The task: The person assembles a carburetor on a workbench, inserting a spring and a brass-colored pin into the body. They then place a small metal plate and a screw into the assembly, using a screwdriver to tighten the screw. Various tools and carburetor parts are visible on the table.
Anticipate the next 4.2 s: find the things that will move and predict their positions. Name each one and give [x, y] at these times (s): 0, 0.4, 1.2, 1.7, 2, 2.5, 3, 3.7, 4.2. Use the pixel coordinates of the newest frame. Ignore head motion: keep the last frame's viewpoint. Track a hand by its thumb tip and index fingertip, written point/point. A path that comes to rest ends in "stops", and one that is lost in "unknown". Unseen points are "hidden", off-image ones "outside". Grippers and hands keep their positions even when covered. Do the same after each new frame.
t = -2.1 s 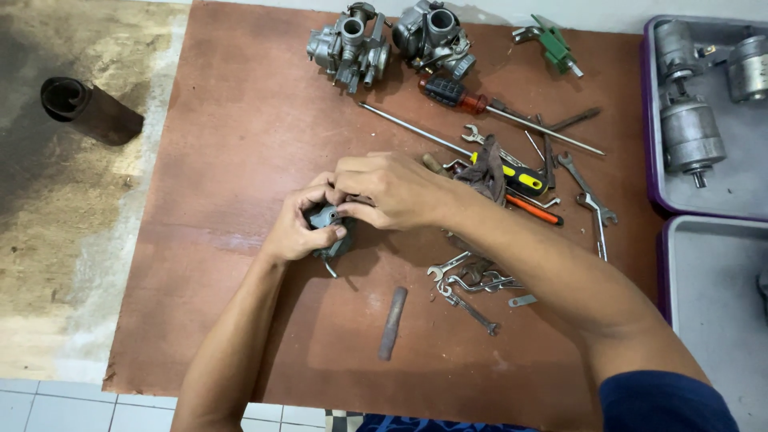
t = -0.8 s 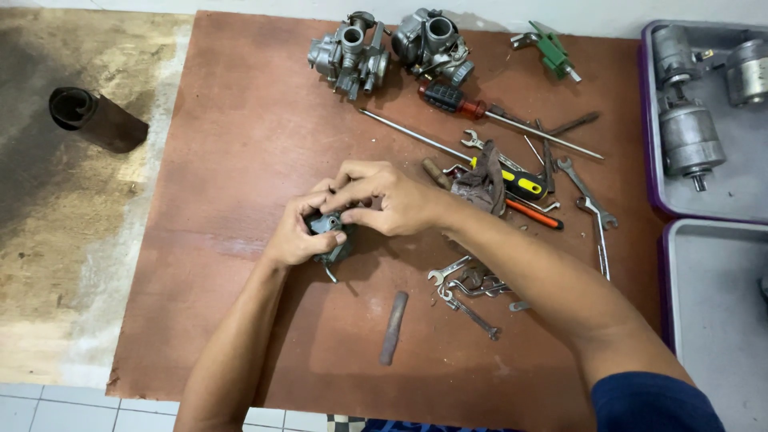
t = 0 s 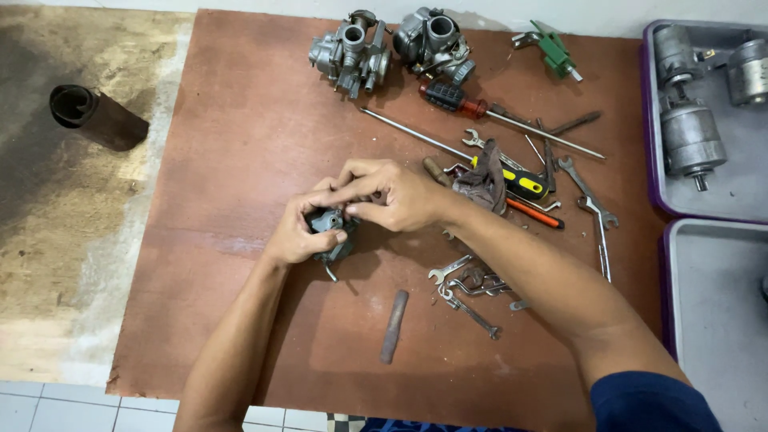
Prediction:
left hand: [348, 241]/[349, 216] [352, 241]/[346, 221] [349, 235]/[343, 217] [348, 234]/[340, 217] [346, 234]/[344, 214] [342, 231]/[341, 211] [343, 228]/[343, 211] [343, 226]/[328, 211] [346, 227]/[326, 214]
right hand: [347, 212]/[331, 207] [341, 214]/[335, 211] [339, 210]/[333, 207] [342, 209]/[333, 202] [352, 208]/[343, 190] [449, 307]/[460, 302] [432, 303]/[442, 305] [307, 227]/[312, 232] [305, 228]/[312, 227]

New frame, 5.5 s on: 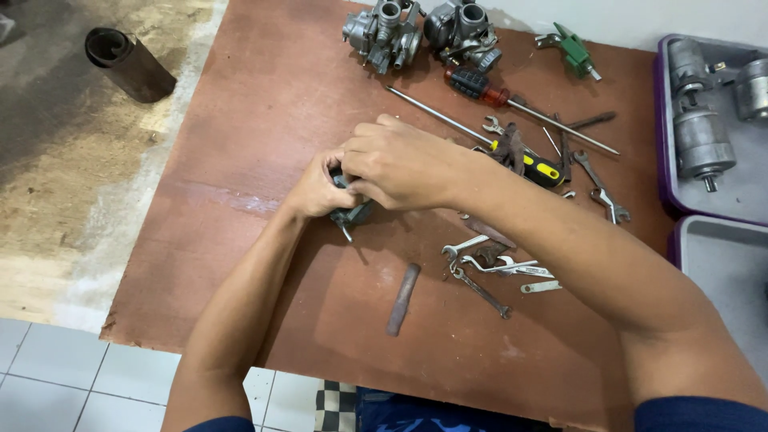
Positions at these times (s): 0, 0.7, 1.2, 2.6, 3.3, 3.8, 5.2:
short brown-handled screwdriver: hidden hidden hidden hidden [455, 180] [470, 136] [373, 153]
left hand: [365, 202]/[356, 185] [368, 200]/[364, 182] [364, 200]/[363, 177] [366, 202]/[365, 178] [372, 201]/[375, 181] [374, 200]/[375, 181] [364, 201]/[368, 181]
right hand: [353, 189]/[358, 175] [357, 182]/[356, 175] [355, 180]/[356, 174] [359, 184]/[360, 173] [466, 198]/[473, 177] [468, 148]/[464, 115] [379, 161]/[347, 128]

